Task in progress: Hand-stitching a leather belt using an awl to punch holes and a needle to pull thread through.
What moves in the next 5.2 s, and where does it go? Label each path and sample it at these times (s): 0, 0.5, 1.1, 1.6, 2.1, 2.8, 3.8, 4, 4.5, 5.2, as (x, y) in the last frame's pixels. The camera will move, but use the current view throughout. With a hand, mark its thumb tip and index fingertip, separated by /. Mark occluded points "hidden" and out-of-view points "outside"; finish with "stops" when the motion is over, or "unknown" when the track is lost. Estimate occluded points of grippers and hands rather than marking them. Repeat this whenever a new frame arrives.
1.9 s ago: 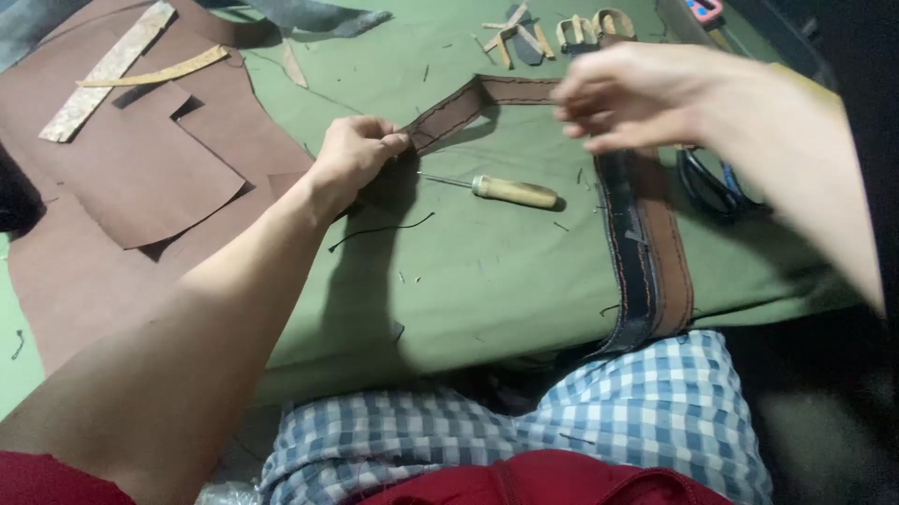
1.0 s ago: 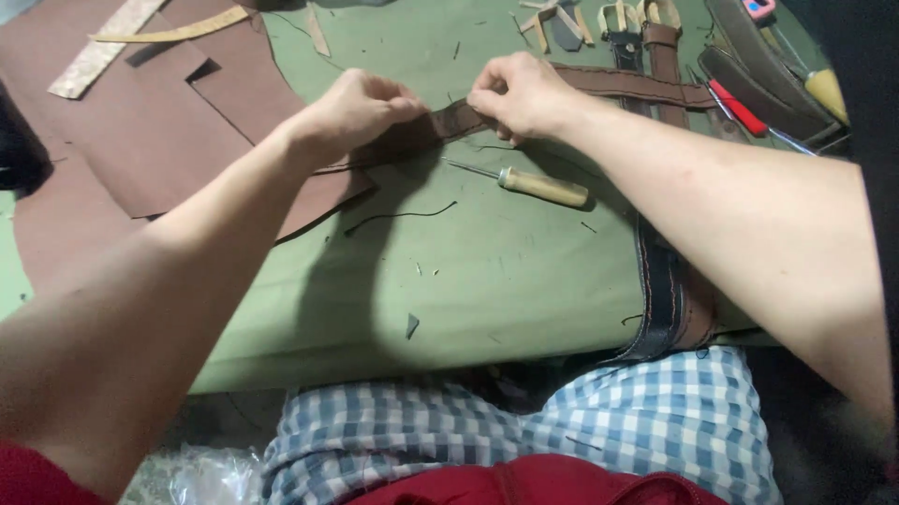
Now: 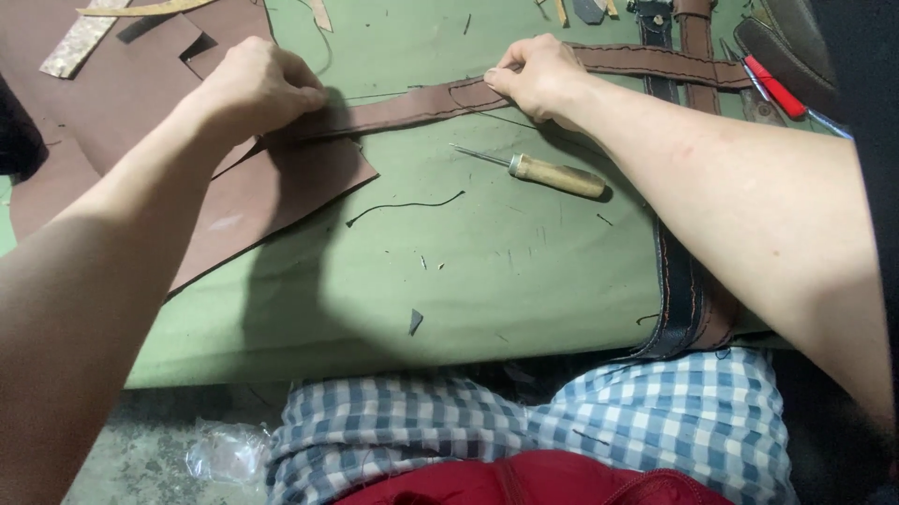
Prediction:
brown stitched leather strap: (475, 94) (486, 92) (483, 90) (481, 92) (485, 86) (484, 87) (505, 67) (528, 49) (551, 36) (560, 34)
left hand: (320, 100)/(319, 102) (461, 96)/(436, 99) (414, 107)/(412, 95) (410, 110)/(405, 91) (439, 78)/(441, 70) (438, 80)/(435, 93) (432, 84)/(431, 98) (441, 85)/(430, 85) (433, 78)/(422, 89) (434, 78)/(435, 89)
right hand: (486, 74)/(495, 83) (488, 74)/(495, 82) (489, 72)/(496, 81) (488, 74)/(497, 82) (494, 72)/(497, 72) (495, 71)/(498, 73) (503, 99)/(500, 108) (525, 99)/(522, 113) (768, 167)/(758, 175) (468, 61)/(457, 40)

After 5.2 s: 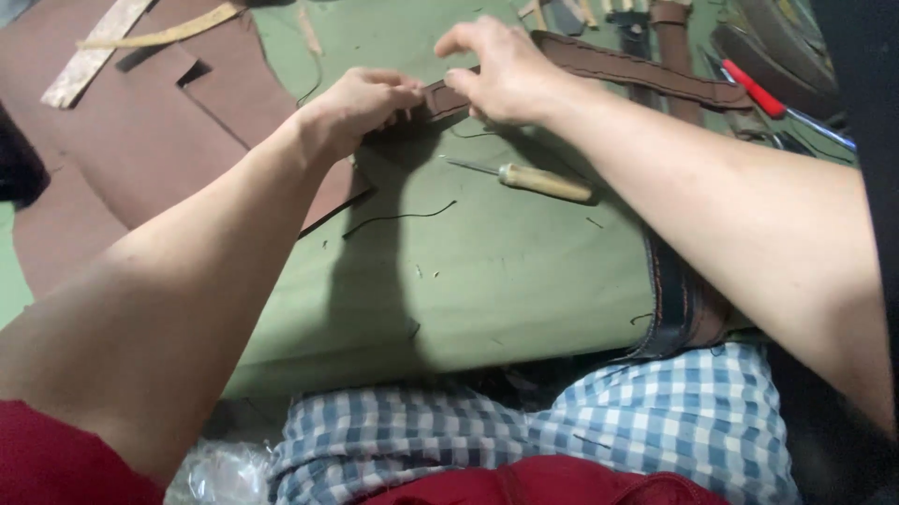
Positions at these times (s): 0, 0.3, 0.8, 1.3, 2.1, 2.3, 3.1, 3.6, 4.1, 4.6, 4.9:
wooden-handled awl: (532, 180) (532, 180) (532, 180) (532, 180) (532, 180) (532, 180) (532, 180) (485, 166) (474, 165) (482, 156) (481, 153)
left hand: (422, 93)/(424, 103) (421, 91)/(427, 99) (416, 91)/(402, 108) (400, 79)/(395, 94) (417, 81)/(421, 84) (432, 101)/(422, 110) (428, 106)/(411, 115) (424, 102)/(414, 115) (424, 101)/(415, 111) (416, 105)/(418, 108) (427, 100)/(422, 111)
right hand: (454, 76)/(443, 56) (451, 94)/(443, 89) (443, 97)/(445, 101) (443, 94)/(447, 99) (444, 98)/(445, 99) (446, 98)/(446, 99) (483, 180)/(499, 170) (449, 128)/(449, 92) (447, 122)/(453, 75) (449, 119)/(458, 73) (461, 118)/(449, 73)

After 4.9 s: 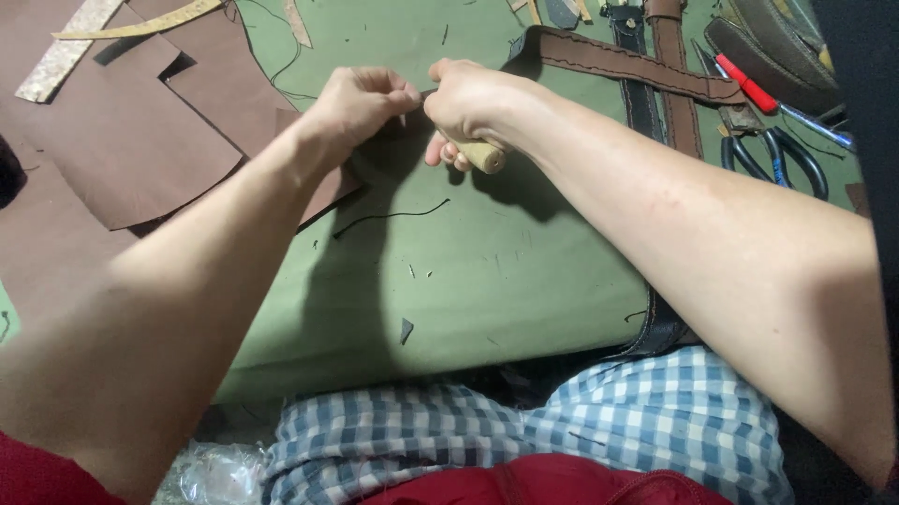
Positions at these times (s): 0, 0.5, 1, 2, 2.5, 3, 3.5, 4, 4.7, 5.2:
wooden-handled awl: (476, 150) (476, 159) (470, 169) (437, 125) (467, 133) (434, 108) (426, 105) (428, 102) (425, 105) (422, 108)
left hand: (419, 95)/(414, 107) (405, 103)/(415, 107) (400, 107)/(403, 115) (378, 78)/(391, 80) (382, 82)/(395, 84) (390, 59)/(397, 88) (387, 57)/(392, 78) (397, 71)/(398, 91) (398, 71)/(384, 92) (396, 74)/(396, 106)
right hand: (454, 114)/(442, 68) (445, 115)/(431, 100) (442, 114)/(430, 101) (425, 117)/(440, 76) (428, 84)/(416, 92) (424, 121)/(434, 101) (411, 106)/(436, 116) (421, 137)/(458, 86) (414, 123)/(405, 128) (417, 119)/(445, 96)

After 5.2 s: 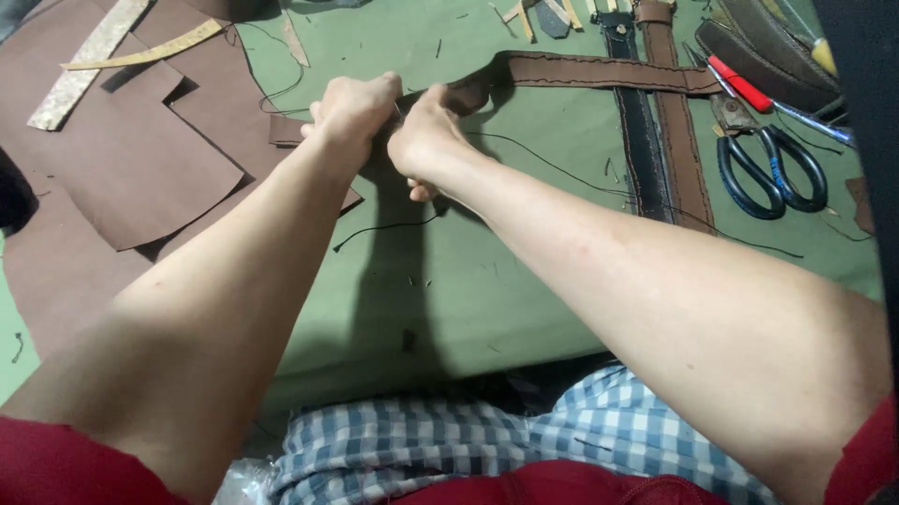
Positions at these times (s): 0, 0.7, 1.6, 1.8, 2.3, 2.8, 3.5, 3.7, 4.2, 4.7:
wooden-handled awl: (402, 121) (414, 129) (425, 128) (424, 128) (405, 133) (413, 132) (409, 132) (405, 133) (407, 130) (404, 121)
left hand: (385, 87)/(388, 118) (388, 98)/(394, 98) (387, 105)/(380, 121) (389, 107)/(382, 121) (368, 107)/(362, 113) (309, 125)/(306, 124) (389, 82)/(400, 99) (382, 73)/(393, 105) (368, 94)/(372, 98) (390, 105)/(383, 115)
right hand: (407, 131)/(435, 107) (412, 131)/(412, 101) (420, 126)/(405, 96) (420, 126)/(403, 100) (401, 139)/(388, 69) (400, 131)/(407, 72) (394, 126)/(419, 67) (392, 128)/(413, 66) (399, 128)/(412, 77) (407, 112)/(423, 73)

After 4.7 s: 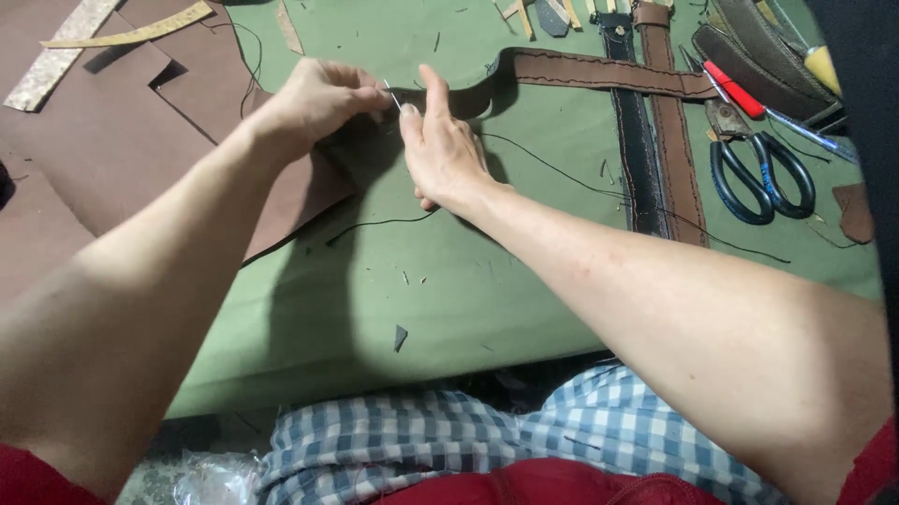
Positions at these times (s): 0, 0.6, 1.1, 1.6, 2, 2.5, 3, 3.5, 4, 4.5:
wooden-handled awl: (406, 114) (407, 122) (405, 121) (399, 113) (399, 116) (405, 130) stops
left hand: (391, 97)/(383, 107) (386, 97)/(388, 110) (385, 99)/(389, 106) (386, 99)/(391, 106) (390, 100)/(391, 101) (364, 84)/(386, 99) (384, 75)/(373, 87) (372, 81)/(362, 94) (379, 69)/(365, 82) (375, 75)/(361, 84)
right hand: (410, 105)/(427, 66) (409, 133)/(411, 53) (403, 125)/(414, 79) (396, 125)/(411, 85) (412, 145)/(415, 82) (402, 135)/(423, 73) (399, 138)/(413, 70) (405, 140)/(418, 82) stops

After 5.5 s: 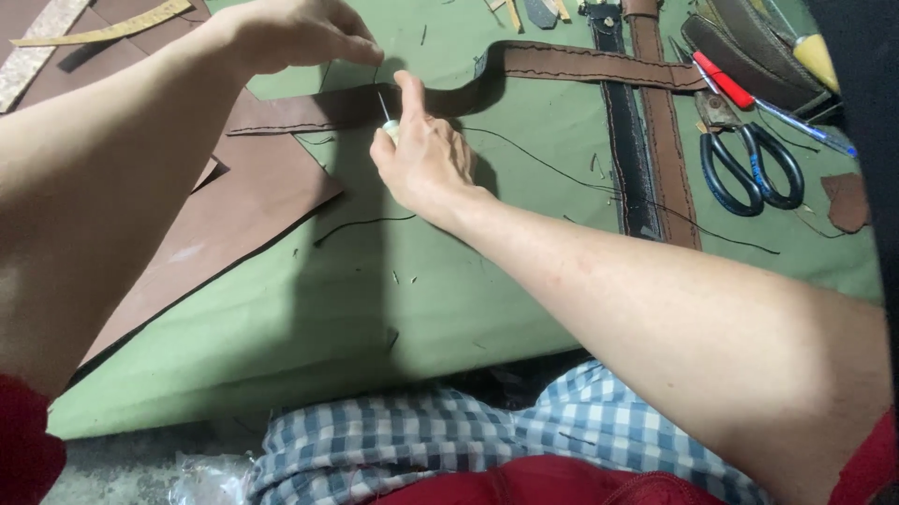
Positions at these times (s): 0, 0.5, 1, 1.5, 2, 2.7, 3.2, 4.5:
brown stitched leather strap: (494, 62) (494, 62) (494, 62) (491, 63) (489, 62) (474, 53) (481, 56) (455, 40)
wooden-handled awl: (391, 129) (389, 128) (397, 125) (401, 123) (405, 144) (423, 133) (421, 146) (500, 80)
left hand: (382, 53)/(366, 56) (360, 77)/(348, 81) (371, 88)/(371, 87) (377, 89)/(367, 96) (372, 81)/(363, 92) (373, 91)/(375, 93) (375, 91)/(375, 97) (367, 93)/(374, 93)
right hand: (386, 133)/(403, 78) (385, 132)/(399, 77) (388, 126)/(413, 63) (395, 125)/(400, 98) (386, 92)/(379, 110) (394, 111)/(380, 84) (402, 116)/(383, 85) (501, 90)/(488, 48)

